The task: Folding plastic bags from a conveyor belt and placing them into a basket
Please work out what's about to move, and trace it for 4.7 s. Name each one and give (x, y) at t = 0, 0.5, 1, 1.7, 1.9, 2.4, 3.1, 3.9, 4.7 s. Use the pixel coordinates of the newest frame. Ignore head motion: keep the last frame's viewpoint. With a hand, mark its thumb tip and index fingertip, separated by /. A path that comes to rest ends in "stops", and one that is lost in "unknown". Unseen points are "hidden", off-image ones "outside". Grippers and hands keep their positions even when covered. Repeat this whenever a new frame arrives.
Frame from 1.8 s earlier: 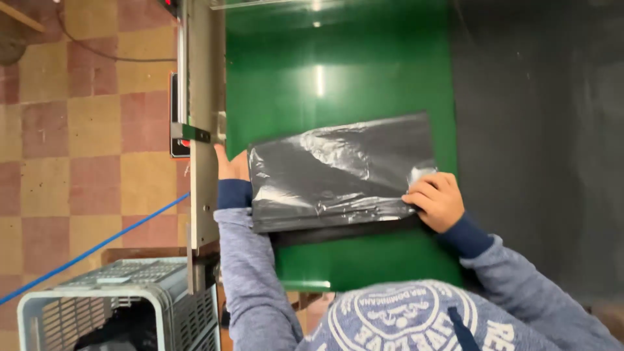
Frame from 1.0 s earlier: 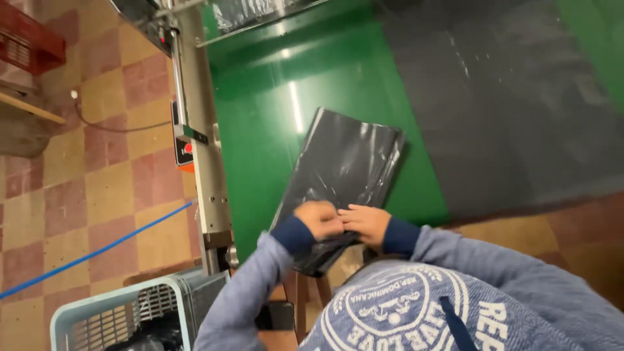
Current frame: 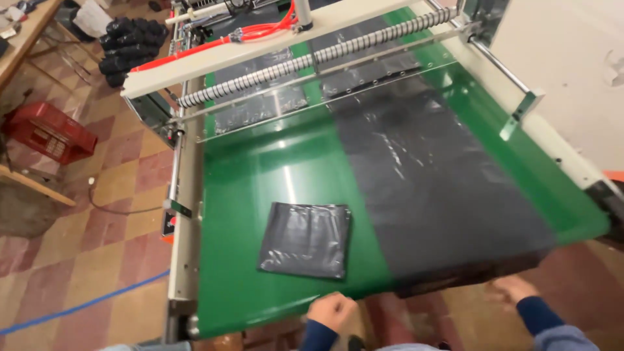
black plastic bag: (434, 185) (434, 193) (455, 160) (417, 143) (421, 143) (425, 150) (435, 173) (469, 200) (489, 193)
left hand: (347, 298)/(341, 307) (413, 295)/(408, 296) (381, 205)/(398, 197) (367, 131)/(358, 116) (372, 130)/(361, 115) (425, 139)/(416, 137) (364, 162)/(363, 168) (465, 201)/(462, 214) (456, 188)/(444, 184)
right hand: (492, 280)/(489, 281) (534, 263)/(534, 262) (600, 159)/(560, 164) (446, 89)/(444, 80) (438, 89)/(451, 80) (442, 101)/(449, 97) (498, 167)/(493, 165) (501, 258)/(472, 245) (522, 203)/(521, 200)

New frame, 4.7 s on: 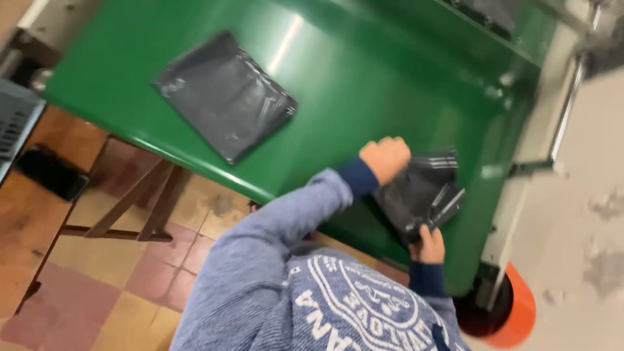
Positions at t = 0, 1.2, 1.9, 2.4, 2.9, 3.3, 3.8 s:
black plastic bag: (419, 195) (206, 110) outside outside outside outside outside
left hand: (405, 166)/(401, 153) (220, 75)/(211, 63) outside outside outside outside (56, 119)/(64, 117)
right hand: (426, 222)/(428, 220) (196, 184)/(196, 147) outside outside outside outside (154, 165)/(157, 156)

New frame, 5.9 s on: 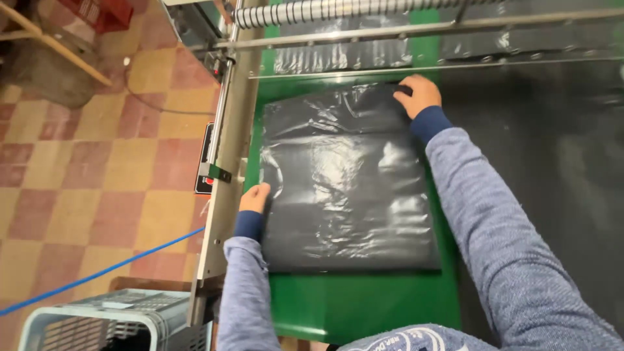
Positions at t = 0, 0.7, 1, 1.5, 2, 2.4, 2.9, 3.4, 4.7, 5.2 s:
black plastic bag: (346, 180) (349, 198) (350, 211) (349, 214) (349, 232) (348, 231) (329, 206) stops
black plastic bag: (546, 185) (546, 185) (546, 185) (546, 185) (546, 185) (546, 185) (540, 237) outside (527, 120) (549, 138)
left hand: (264, 195)/(262, 191) (267, 156)/(304, 165) (233, 167)/(273, 162) (279, 275)/(279, 270) (299, 225)/(311, 242) (314, 251)/(296, 250) (425, 320)/(421, 312) outside (561, 141)/(562, 120) (490, 123)/(505, 126)
right hand: (396, 94)/(401, 88) (395, 149)/(386, 142) (418, 253)/(406, 249) (341, 292)/(331, 266) (387, 281)/(386, 279) (400, 281)/(397, 275) (586, 328)/(594, 313) outside (565, 65)/(603, 54) (612, 84)/outside

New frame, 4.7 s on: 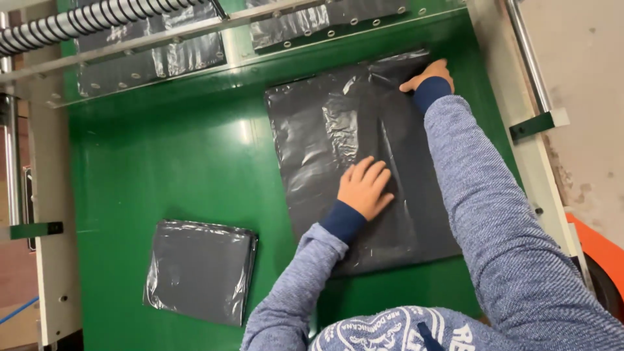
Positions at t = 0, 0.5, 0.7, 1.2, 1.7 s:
black plastic bag: (363, 166) (372, 189) (383, 215) (375, 231) (412, 272)
left hand: (389, 193)/(385, 171) (329, 172)/(350, 167) (270, 181)/(304, 179) (339, 317)/(329, 294) (386, 308)/(400, 320)
right hand: (402, 89)/(436, 72) (427, 124)/(441, 100) (471, 242)/(466, 228) (465, 303)/(454, 276) (439, 346)/(439, 335)

